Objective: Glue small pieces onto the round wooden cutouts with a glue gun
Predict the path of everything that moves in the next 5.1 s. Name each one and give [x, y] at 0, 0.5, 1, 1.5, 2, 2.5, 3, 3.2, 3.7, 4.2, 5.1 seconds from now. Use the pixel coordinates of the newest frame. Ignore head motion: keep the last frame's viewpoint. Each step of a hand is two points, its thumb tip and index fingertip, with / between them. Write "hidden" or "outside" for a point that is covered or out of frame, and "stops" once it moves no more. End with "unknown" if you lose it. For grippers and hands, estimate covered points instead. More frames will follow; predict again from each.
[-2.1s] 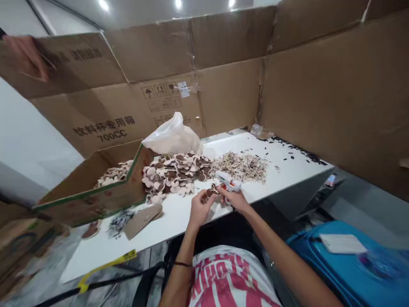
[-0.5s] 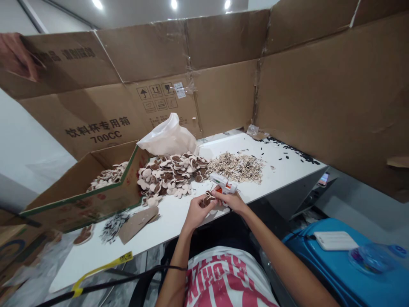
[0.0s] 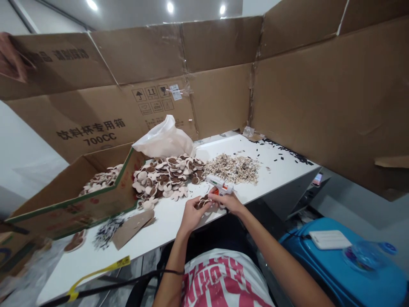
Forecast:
round brown wooden cutout: [203, 202] [200, 201] [194, 198] [197, 200] [206, 202] [209, 193] [208, 193] [208, 194] [205, 200] [204, 200] [201, 197]
left hand: [213, 202]/[213, 205] [210, 200]/[205, 205] [202, 195]/[202, 199] [208, 200]/[202, 199] [216, 208]/[212, 199] [198, 195]/[196, 194] [202, 195]/[200, 200] [194, 192]/[200, 202] [212, 201]/[209, 206] [211, 201]/[206, 208] [206, 198]/[205, 203]
right hand: [209, 195]/[210, 196] [212, 189]/[214, 192] [213, 189]/[215, 192] [212, 189]/[214, 192] [208, 196]/[210, 194] [212, 187]/[216, 190] [212, 187]/[215, 189] [212, 187]/[216, 189] [210, 191]/[213, 194] [209, 193]/[212, 196] [211, 190]/[214, 193]

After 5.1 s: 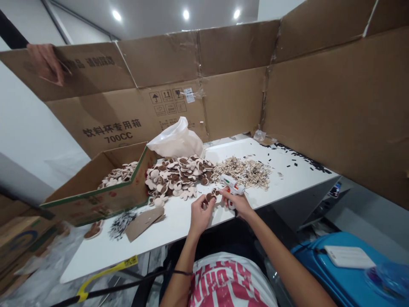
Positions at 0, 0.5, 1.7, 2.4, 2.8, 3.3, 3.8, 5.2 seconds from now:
white hot glue gun: [233, 186] [236, 186] [236, 185] [234, 187] [229, 189] [228, 193] stops
round brown wooden cutout: [210, 197] [162, 197] hidden hidden hidden hidden hidden hidden
left hand: [215, 198]/[214, 203] [170, 199]/[154, 197] [208, 185]/[204, 180] [207, 192]/[207, 186] [206, 191]/[202, 188] stops
right hand: [220, 191]/[223, 194] [224, 187]/[224, 192] [224, 188]/[224, 194] [225, 190]/[222, 198] [222, 194]/[223, 203] [221, 198]/[224, 209] stops

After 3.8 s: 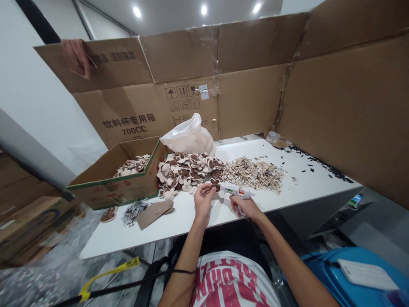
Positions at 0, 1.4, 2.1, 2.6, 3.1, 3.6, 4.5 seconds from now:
white hot glue gun: [238, 192] [237, 192] [254, 184] [260, 185] [257, 183] [255, 182] [252, 183]
round brown wooden cutout: [215, 185] [214, 185] [225, 198] stops
left hand: [216, 188]/[211, 185] [214, 187]/[210, 185] [224, 198]/[222, 196] [238, 184]/[240, 182] [231, 181]/[232, 182] [236, 186]/[238, 181] [235, 186]/[237, 188]
right hand: [231, 198]/[233, 208] [230, 198]/[233, 208] [244, 185]/[242, 189] [250, 183]/[249, 188] [243, 181]/[245, 185] [241, 184]/[241, 186] [238, 187]/[237, 188]

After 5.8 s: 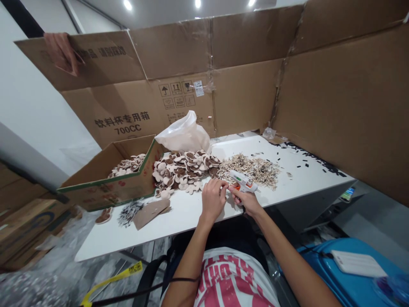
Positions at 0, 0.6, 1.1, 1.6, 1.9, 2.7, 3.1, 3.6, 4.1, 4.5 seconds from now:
left hand: [226, 186]/[228, 189] [215, 181]/[216, 182] [226, 188]/[229, 189] [227, 190]/[228, 192] [226, 190]/[226, 193] [220, 184]/[221, 187] [225, 189]/[226, 189] [226, 190]/[228, 194] [225, 190]/[225, 192] [224, 189]/[226, 189]

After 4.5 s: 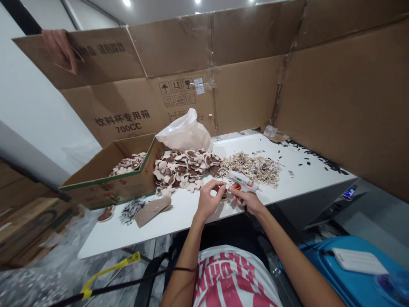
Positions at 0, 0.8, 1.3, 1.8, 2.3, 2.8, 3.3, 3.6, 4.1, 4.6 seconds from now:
left hand: [225, 187]/[227, 187] [225, 189]/[228, 191] [225, 187]/[228, 189] [224, 185]/[228, 188] [222, 184]/[225, 186] [229, 187]/[228, 184] [228, 186]/[230, 185] [218, 182]/[219, 185] [153, 187]/[154, 188] [133, 189]/[135, 194]

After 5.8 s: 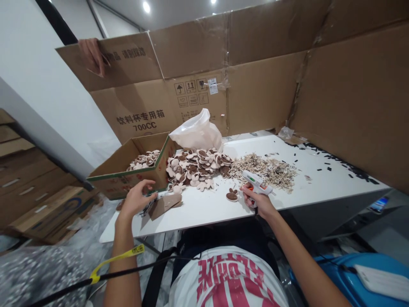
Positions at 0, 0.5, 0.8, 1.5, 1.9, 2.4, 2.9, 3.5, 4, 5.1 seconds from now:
left hand: [156, 193]/[155, 184] [172, 185]/[169, 184] [224, 190]/[224, 186] [239, 190]/[240, 186] [236, 191]/[238, 192] [239, 192]/[238, 190] [237, 191]/[236, 193] [235, 193]/[234, 187] [230, 188]/[229, 187] [232, 187]/[231, 186]

